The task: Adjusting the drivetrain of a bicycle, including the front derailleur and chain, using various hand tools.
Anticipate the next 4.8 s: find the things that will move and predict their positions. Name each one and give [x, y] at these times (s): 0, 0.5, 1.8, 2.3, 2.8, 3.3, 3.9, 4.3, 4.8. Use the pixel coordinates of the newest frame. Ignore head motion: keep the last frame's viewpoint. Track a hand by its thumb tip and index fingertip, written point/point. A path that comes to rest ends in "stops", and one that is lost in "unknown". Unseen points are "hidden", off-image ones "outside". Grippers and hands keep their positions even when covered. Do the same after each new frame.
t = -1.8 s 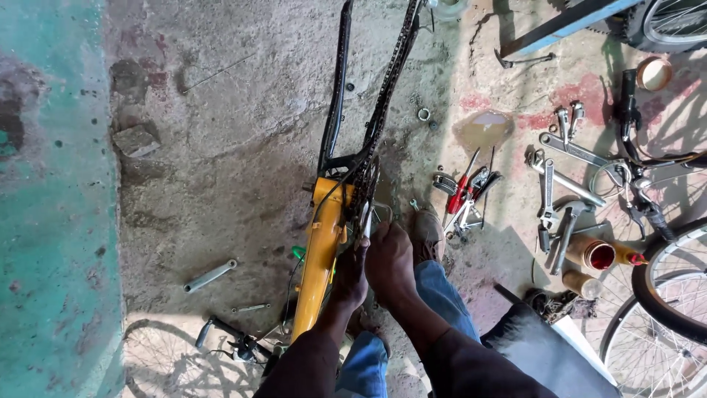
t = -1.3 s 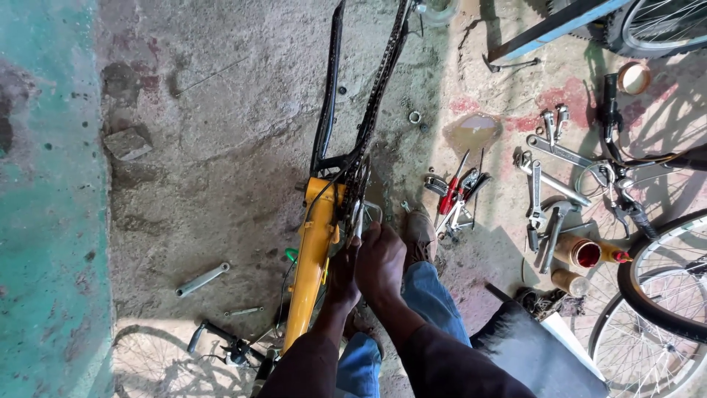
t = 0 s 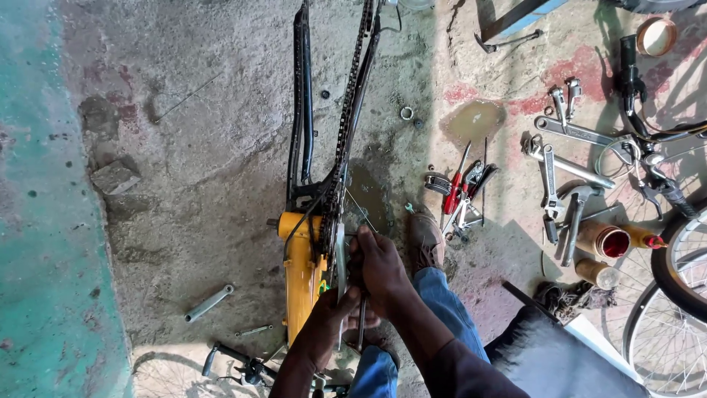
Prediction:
large L-shaped hex key: [362, 310] [361, 313] [361, 304] [356, 294] [360, 286] [355, 233] [355, 232] [360, 308] [357, 317]
silver crank arm with chainrings: [340, 263] [341, 263] [341, 267] [341, 264] [345, 260] [338, 253] [341, 255] [344, 271] [351, 291]
left hand: [357, 286]/[379, 290] [364, 291]/[373, 309] [362, 310]/[361, 296] [367, 308]/[354, 301] [371, 302]/[359, 299] [366, 307]/[365, 282] [364, 293]/[361, 296] [356, 321]/[345, 299] [382, 262]/[370, 261]
right hand: [364, 224]/[355, 251] [362, 222]/[356, 250] [351, 223]/[357, 256] [344, 228]/[352, 257] [336, 268]/[351, 252] [335, 292]/[355, 249] [334, 282]/[354, 242] [358, 240]/[352, 256] [372, 226]/[364, 245]

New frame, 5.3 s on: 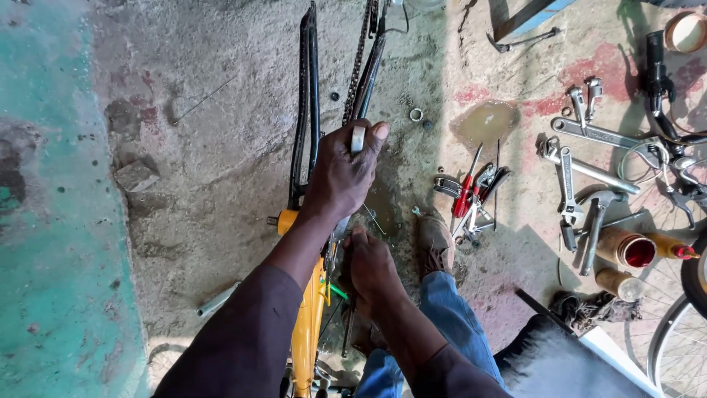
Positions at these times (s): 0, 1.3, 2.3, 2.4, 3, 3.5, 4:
yellow bicycle frame: [312, 282] [314, 281] [312, 282] [314, 281] [313, 284] [317, 293] [313, 260]
large L-shaped hex key: [348, 326] [362, 253] [358, 253] [358, 251] [357, 251] [361, 254] [382, 256]
silver crank arm with chainrings: [357, 144] [345, 209] [344, 210] [342, 210] [344, 208] [346, 209] [342, 190]
left hand: [379, 125]/[374, 156] [373, 131]/[343, 109] [373, 130]/[348, 128] [371, 131]/[349, 129] [368, 134]/[349, 132] [370, 135]/[349, 130] [370, 132]/[339, 118]
right hand: [360, 226]/[344, 245] [360, 265]/[337, 267] [344, 263]/[334, 277] [346, 269]/[336, 282] [359, 264]/[338, 281] [359, 273]/[344, 292] [387, 284]/[378, 298]

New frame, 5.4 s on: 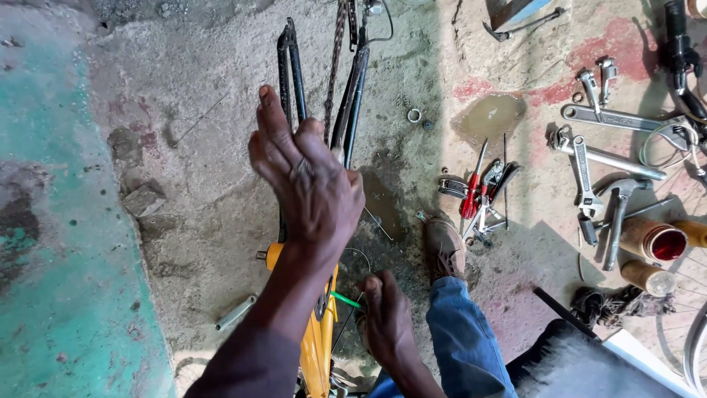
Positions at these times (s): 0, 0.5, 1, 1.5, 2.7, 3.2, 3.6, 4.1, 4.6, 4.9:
yellow bicycle frame: [318, 315] [286, 277] [304, 321] [301, 321] [307, 320] [303, 321] [307, 316] [308, 315] [304, 322] [304, 322]
large L-shaped hex key: [362, 304] [343, 353] [338, 359] [334, 371] [356, 300] [351, 276] [348, 279] [348, 275] [345, 280] [343, 283]
silver crank arm with chainrings: [328, 290] [315, 322] [323, 188] [324, 204] [323, 240] stops
left hand: [346, 174]/[320, 138] [328, 329]/[334, 305] [346, 176]/[317, 169] [344, 174]/[325, 172] [355, 164]/[319, 159] [352, 169]/[316, 158] [345, 171]/[315, 156] [345, 169]/[320, 162] [340, 178]/[330, 174] [345, 177]/[331, 172]
right hand: [370, 283]/[356, 293] [346, 260]/[339, 289] [341, 259]/[335, 287] [339, 259]/[332, 283] [351, 319]/[337, 326] [351, 291]/[338, 318] [345, 290]/[336, 321] [339, 288]/[334, 317] stops

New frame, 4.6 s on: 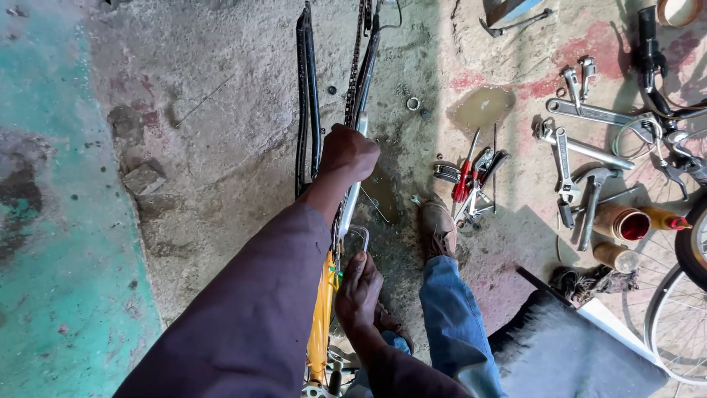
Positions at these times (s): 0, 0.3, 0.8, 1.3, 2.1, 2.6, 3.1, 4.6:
yellow bicycle frame: [326, 282] [325, 282] [328, 276] [336, 277] [344, 236] [338, 317] stops
large L-shaped hex key: [365, 243] [363, 246] [467, 231] [432, 200] [502, 242] [480, 248] [522, 383] [450, 269]
silver crank arm with chainrings: [349, 206] [348, 206] [349, 201] [357, 205] [368, 190] stops
left hand: [362, 152]/[351, 149] [366, 152]/[352, 148] [373, 146]/[357, 146] [377, 151]/[336, 129] [330, 117]/[326, 126] [284, 277]/[288, 271] [340, 349]/[320, 336] [419, 312]/[414, 310]
right hand: [361, 255]/[354, 279] [361, 254]/[355, 279] [464, 247]/[458, 257] [420, 210]/[400, 214] [480, 254]/[455, 244] [480, 237]/[456, 239] [509, 387]/[477, 381] [436, 243]/[438, 267]

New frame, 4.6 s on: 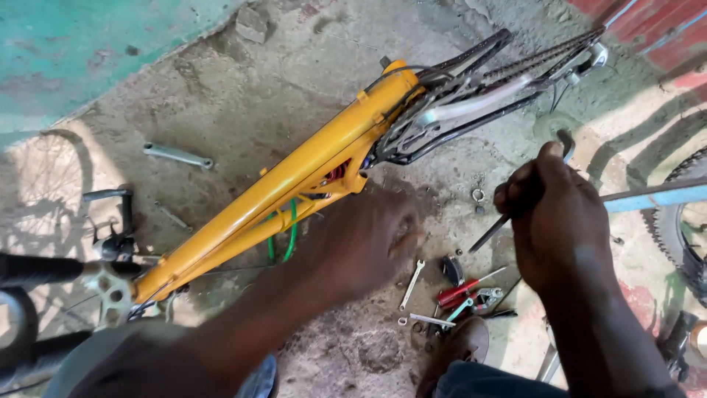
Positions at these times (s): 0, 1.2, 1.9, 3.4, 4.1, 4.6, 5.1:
yellow bicycle frame: [326, 149] [326, 149] [367, 153] [336, 137] [354, 125] [396, 142] [415, 142]
large L-shaped hex key: [521, 201] [455, 189] [507, 111] [507, 66] [533, 79] [497, 172] [450, 190]
silver crank arm with chainrings: [473, 104] [473, 104] [474, 106] [387, 134] [412, 122] [429, 122] [465, 107]
left hand: [419, 237]/[408, 237] [350, 236]/[342, 211] [412, 125]/[407, 123] [305, 202]/[275, 173] [316, 179]/[298, 147] [386, 130]/[382, 117] [454, 79]/[441, 72]
right hand: [549, 147]/[522, 176] [452, 190]/[444, 211] [523, 110]/[509, 114] [450, 90]/[476, 67] [479, 90]/[505, 63] [513, 139]/[493, 149] [485, 145]/[457, 149]

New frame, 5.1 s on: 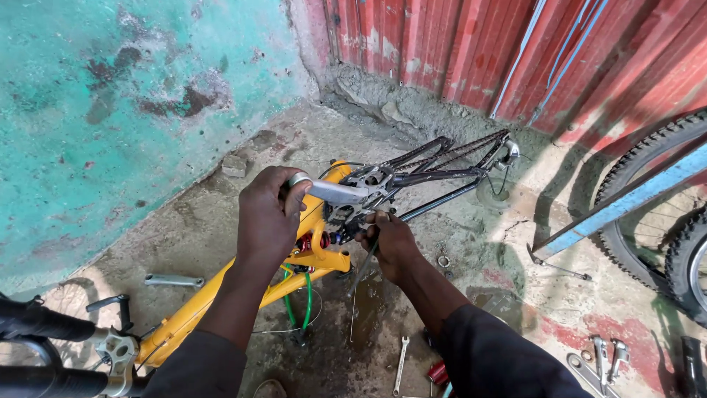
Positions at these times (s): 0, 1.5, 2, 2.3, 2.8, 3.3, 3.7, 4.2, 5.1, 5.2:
yellow bicycle frame: [310, 221] [299, 215] [302, 215] [298, 219] [296, 223] [298, 222] [294, 222] [295, 222] [290, 226] [290, 226]
large L-shaped hex key: [370, 253] [409, 223] [392, 234] [388, 239] [389, 237] [389, 239] [377, 227] [375, 224] [370, 219] [372, 219]
silver crank arm with chainrings: [334, 192] [324, 222] [326, 221] [329, 223] [334, 225] [336, 226] [334, 225] [338, 222] [328, 229] [328, 229]
left hand: [305, 179]/[302, 177] [284, 248]/[286, 246] [286, 250]/[285, 252] [288, 250]/[287, 254] [301, 265]/[299, 259] [290, 273]/[298, 271] [291, 270]/[299, 268] [306, 261]/[296, 252] [383, 225]/[398, 250] [388, 227]/[399, 244]
right hand: [385, 214]/[367, 221] [468, 230]/[448, 226] [420, 255]/[405, 250] [414, 260]/[393, 260] [410, 251]/[394, 248] [414, 253]/[395, 249] [392, 247]/[382, 243] [390, 243]/[385, 237] [382, 239]/[387, 227] [384, 240]/[384, 229]

